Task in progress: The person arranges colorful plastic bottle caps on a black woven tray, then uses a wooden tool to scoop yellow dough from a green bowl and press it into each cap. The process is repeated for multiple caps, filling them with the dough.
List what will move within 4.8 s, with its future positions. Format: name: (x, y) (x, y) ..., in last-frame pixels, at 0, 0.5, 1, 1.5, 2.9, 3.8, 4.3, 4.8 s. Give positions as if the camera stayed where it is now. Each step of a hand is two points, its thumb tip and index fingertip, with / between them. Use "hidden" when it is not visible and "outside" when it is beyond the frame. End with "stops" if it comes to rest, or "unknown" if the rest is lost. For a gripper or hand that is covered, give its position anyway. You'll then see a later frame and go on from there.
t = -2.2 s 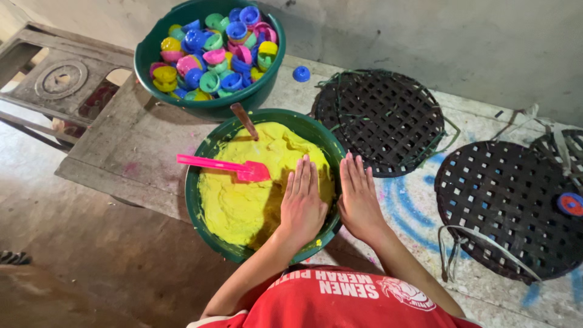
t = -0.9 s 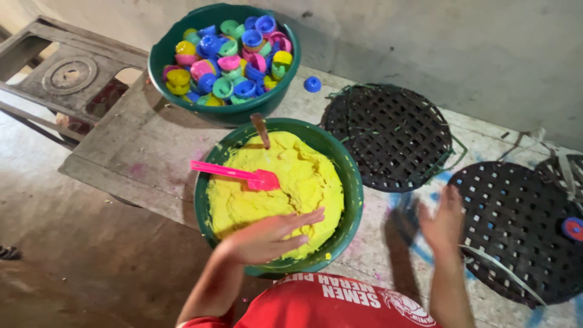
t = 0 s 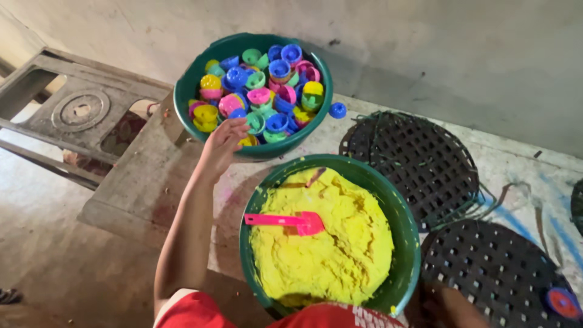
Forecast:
black woven tray with white strings: (499, 284) (497, 298) stops
pink plastic cap: hidden hidden hidden hidden (422, 254) (432, 238) (424, 235) (424, 235)
yellow plastic cap: hidden hidden hidden hidden (513, 268) (513, 268) (494, 270) hidden
blue plastic cap: hidden hidden hidden hidden (468, 250) (460, 229) stops
blue plastic cap: hidden hidden hidden hidden hidden (518, 279) (518, 279) (499, 256)
left hand: (240, 132)/(244, 122) (257, 75)/(237, 62) (273, 75)/(262, 68) (304, 29)/(290, 12) (448, 274)/(447, 245) (457, 257)/(451, 227) (442, 283)/(446, 271) (486, 264)/(490, 231)
right hand: (437, 284)/(439, 272) (291, 117)/(289, 69) (271, 108)/(280, 68) (302, 67)/(334, 26) (468, 260)/(473, 241) (491, 236)/(499, 221) (460, 276)/(466, 257) (505, 262)/(510, 251)

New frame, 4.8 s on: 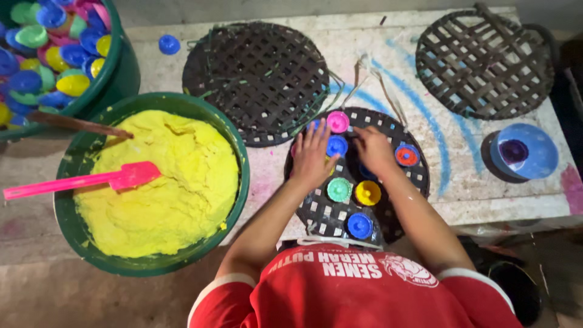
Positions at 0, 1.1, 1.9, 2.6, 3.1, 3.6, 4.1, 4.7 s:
pink plastic cap: (338, 121) (335, 125) (321, 129) (306, 133) stops
pink plastic cap: hidden (365, 135) (364, 121) (327, 126) stops
blue plastic cap: (336, 146) hidden hidden (304, 159) stops
blue plastic cap: (367, 169) (386, 129) (383, 126) (349, 132) stops
mint green plastic cap: (340, 190) (340, 190) (340, 190) (317, 193) (310, 203) (281, 212) (270, 216) (270, 216)
yellow plastic cap: (368, 193) (368, 193) (368, 193) (346, 203) (334, 152) (290, 203) stops
blue plastic cap: (360, 225) (360, 225) (360, 225) (360, 225) (360, 225) (333, 239) (309, 190) (309, 190)
left hand: (338, 156)/(327, 125) (363, 141)/(367, 119) (368, 135)/(365, 108) (324, 210)/(328, 200) (307, 218)/(308, 212) (285, 229)/(282, 222) (136, 269)/(124, 261) (14, 130)/outside
right hand: (355, 143)/(356, 131) (394, 126)/(394, 119) (388, 131)/(395, 116) (347, 194)/(344, 189) (341, 144)/(339, 138) (337, 224)/(331, 218) (297, 163)/(292, 150) (57, 129)/(35, 96)

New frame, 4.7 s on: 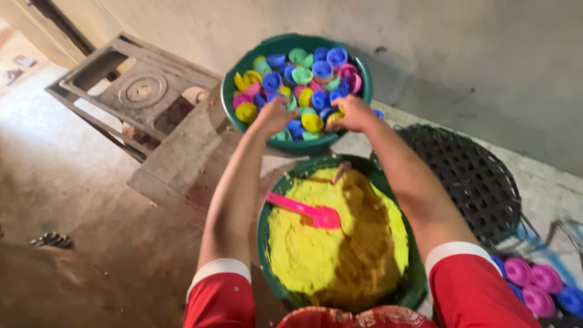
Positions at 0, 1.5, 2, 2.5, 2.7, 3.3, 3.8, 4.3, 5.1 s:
blue plastic cap: hidden hidden hidden outside (564, 327) (572, 326) stops
blue plastic cap: hidden hidden hidden outside (530, 321) (531, 316) (532, 308) (533, 316) (533, 316)
yellow plastic cap: hidden (496, 121) outside outside outside outside outside outside outside
mint green plastic cap: hidden (463, 160) outside outside outside outside outside outside outside
left hand: (298, 114)/(288, 102) (459, 126)/(447, 101) outside/(540, 319) outside outside outside/(523, 322) outside/(561, 326) outside outside
right hand: (325, 132)/(329, 104) (452, 151)/(457, 127) outside outside outside/(566, 324) outside outside outside outside

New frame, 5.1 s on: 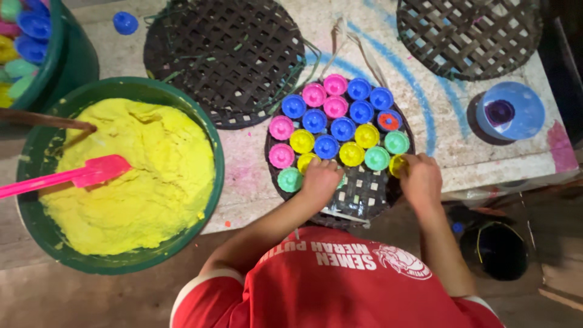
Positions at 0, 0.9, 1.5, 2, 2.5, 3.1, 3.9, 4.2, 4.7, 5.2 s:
mint green plastic cap: hidden hidden hidden outside outside (310, 184) (312, 193) stops
blue plastic cap: hidden hidden hidden hidden (223, 106) (334, 203) stops
yellow plastic cap: hidden hidden hidden hidden hidden hidden (302, 203) (332, 202) (335, 219) (310, 222)
yellow plastic cap: hidden hidden hidden outside (246, 132) (323, 242) (375, 195) (376, 192) (382, 191) (382, 191)
blue plastic cap: hidden hidden hidden outside (207, 142) (325, 246) (385, 202) (385, 205) (371, 216) (369, 208)
pink plastic cap: hidden hidden hidden hidden (234, 134) hidden hidden hidden hidden (356, 216)
mint green plastic cap: hidden hidden hidden outside (97, 162) (282, 210) hidden hidden hidden hidden
left hand: (334, 178)/(336, 176) outside (24, 136)/outside outside outside (307, 196)/(308, 179) (313, 209)/(305, 187) (345, 214)/(333, 185) (342, 236)/(341, 205) (318, 239)/(318, 210)
right hand: (401, 162)/(402, 154) (4, 110)/outside (44, 143)/outside outside (236, 157)/(220, 126) (324, 254)/(314, 237) (361, 206)/(375, 181) (359, 212)/(383, 183) (359, 222)/(366, 205) (363, 223)/(366, 219)

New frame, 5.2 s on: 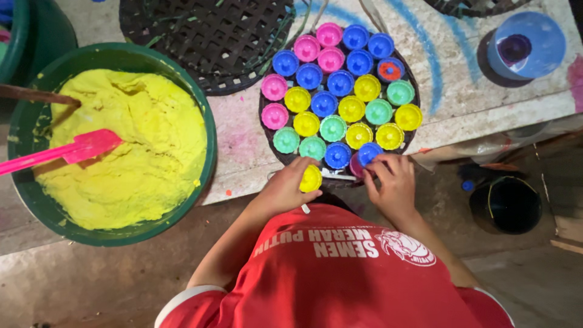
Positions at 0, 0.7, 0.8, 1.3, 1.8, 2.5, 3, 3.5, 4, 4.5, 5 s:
blue plastic cap: (370, 155) (353, 169) (350, 173) (350, 173) (350, 173) (353, 174) stops
pink plastic cap: (357, 166) (375, 158) (383, 164) stops
mint green plastic cap: hidden hidden (304, 211) (281, 225) (298, 207) (325, 177) (354, 156) (327, 180) stops
left hand: (320, 194)/(317, 164) (317, 202)/(310, 163) (325, 199)/(311, 151) (297, 209)/(302, 206) (319, 184)/(327, 171) (334, 153)/(333, 139) (319, 182)/(323, 175) (303, 178)/(308, 173) (318, 127)/(313, 97) (318, 113)/(299, 82) (304, 104)/(289, 76)
right hand: (367, 173)/(370, 169) (350, 187)/(351, 175) (342, 189)/(334, 174) (329, 197)/(321, 188) (338, 193)/(348, 155) (356, 177)/(356, 164) (361, 173)/(361, 168) (339, 196)/(331, 188) (310, 179)/(319, 144) (325, 139)/(337, 103) (307, 109)/(310, 73)

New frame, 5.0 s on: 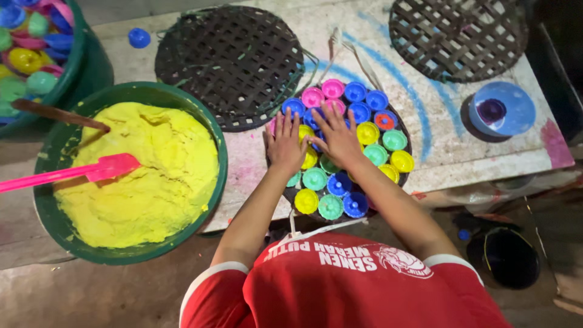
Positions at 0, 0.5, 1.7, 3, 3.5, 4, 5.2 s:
green bowl of yellow dough: (130, 177) (130, 177) (130, 177) (151, 203) (146, 207) (152, 212) (188, 199)
black woven tray with green strings: (230, 67) (230, 67) (230, 67) (230, 67) (214, 62) (251, 53) (219, 74)
left hand: (308, 138)/(296, 113) (301, 135)/(289, 108) (328, 183)/(321, 152) (54, 320)/(51, 301) (27, 302)/(31, 287) (43, 293)/(47, 274) (67, 296)/(69, 281)
right hand: (311, 142)/(315, 112) (310, 141)/(313, 114) (337, 182)/(342, 152) (206, 131)/(202, 112) (222, 130)/(215, 120) (237, 83)/(233, 81) (160, 130)/(153, 124)

